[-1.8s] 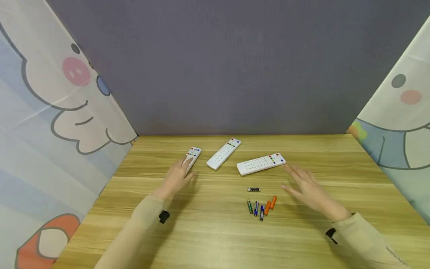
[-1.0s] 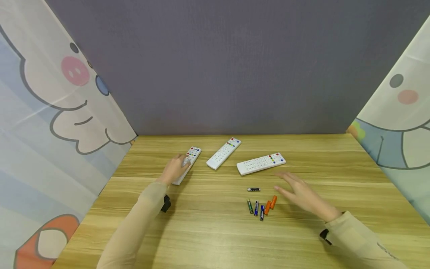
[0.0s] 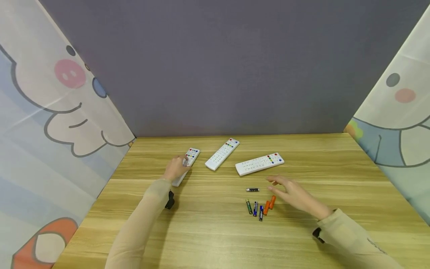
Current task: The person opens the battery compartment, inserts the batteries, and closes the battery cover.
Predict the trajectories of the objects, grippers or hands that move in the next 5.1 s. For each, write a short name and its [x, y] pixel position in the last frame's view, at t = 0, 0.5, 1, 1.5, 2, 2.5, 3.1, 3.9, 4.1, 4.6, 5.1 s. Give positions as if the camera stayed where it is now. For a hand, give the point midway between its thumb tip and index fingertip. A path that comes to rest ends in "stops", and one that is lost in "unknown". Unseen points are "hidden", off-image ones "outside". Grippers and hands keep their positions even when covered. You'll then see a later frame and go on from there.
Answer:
white remote control: [186, 167] [187, 164] [191, 164] [198, 162] [206, 162] [212, 163] [218, 166] [223, 170] [224, 171] [225, 175] [226, 175]
left hand: [186, 165] [187, 160] [190, 160] [196, 158] [201, 159] [207, 160] [212, 164] [215, 169] [215, 169] [209, 166] [206, 167]
right hand: [270, 186] [268, 188] [266, 188] [254, 187] [244, 189] [239, 185] [238, 185] [238, 189] [240, 190] [244, 192] [245, 195]

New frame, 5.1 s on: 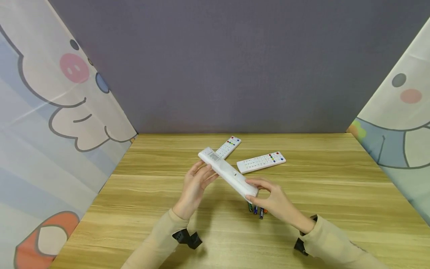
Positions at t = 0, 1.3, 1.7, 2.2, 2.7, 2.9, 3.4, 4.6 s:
white battery cover: [245, 183] [244, 188] stops
right hand: [246, 193] [246, 199] [242, 195] [237, 192] stops

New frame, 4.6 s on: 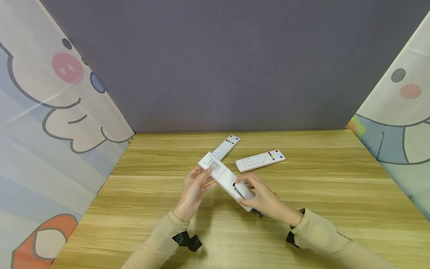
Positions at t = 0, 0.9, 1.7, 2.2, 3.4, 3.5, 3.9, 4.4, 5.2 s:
white remote control: [226, 180] [225, 178] [221, 179] [215, 180] [211, 182] stops
white battery cover: [244, 191] [243, 186] [254, 180] [265, 178] [281, 176] [281, 176] [282, 177] [282, 177] [285, 179]
left hand: [209, 170] [206, 169] [202, 170] [195, 171] [191, 173] stops
right hand: [237, 194] [242, 187] [254, 177] [264, 176] [280, 178] stops

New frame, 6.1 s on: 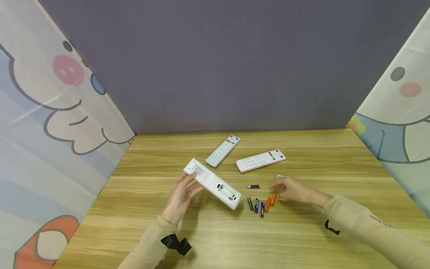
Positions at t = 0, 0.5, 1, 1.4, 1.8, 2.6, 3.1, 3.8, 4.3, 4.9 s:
white remote control: [212, 183] [212, 183] [212, 183] [212, 184] [213, 183] [214, 184] [216, 183] [220, 183] [223, 182] [225, 182]
orange battery: [273, 200] [273, 200] [274, 200] [274, 200] [275, 199] [269, 193] [263, 194] [254, 191] [248, 189] [246, 189]
left hand: [192, 175] [192, 175] [192, 176] [193, 176] [193, 176] [194, 176] [196, 175] [200, 175] [202, 174] [204, 174]
right hand: [277, 197] [276, 201] [276, 202] [278, 204] [279, 204] [273, 199] [264, 199] [254, 195] [250, 195] [248, 197]

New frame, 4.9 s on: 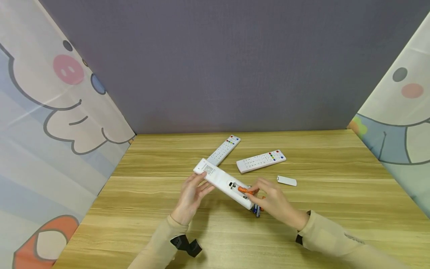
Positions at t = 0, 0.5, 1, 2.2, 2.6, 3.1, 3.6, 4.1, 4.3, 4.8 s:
orange battery: [246, 191] [243, 190] [241, 190] [241, 191] [241, 192] [242, 192] [239, 192] [235, 191] stops
left hand: [204, 175] [205, 175] [204, 175] [203, 177] [204, 177] [205, 177] [202, 177] [199, 178] stops
right hand: [248, 198] [245, 198] [249, 192] [247, 193] [246, 194] [246, 195] [248, 193] [256, 194] [259, 195] [263, 199]

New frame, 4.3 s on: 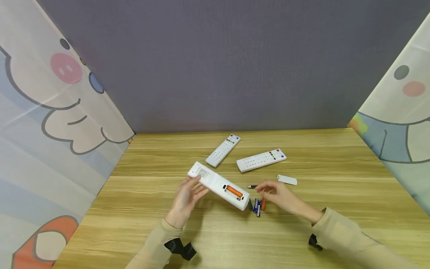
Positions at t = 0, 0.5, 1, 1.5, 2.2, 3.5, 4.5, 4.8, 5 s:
orange battery: [263, 203] [263, 203] [263, 203] [264, 202] [265, 204] [266, 201] [256, 196] [254, 192] [252, 191]
right hand: [260, 195] [264, 199] [266, 202] [265, 204] [266, 208] [268, 208] [255, 199] [253, 195] [251, 194]

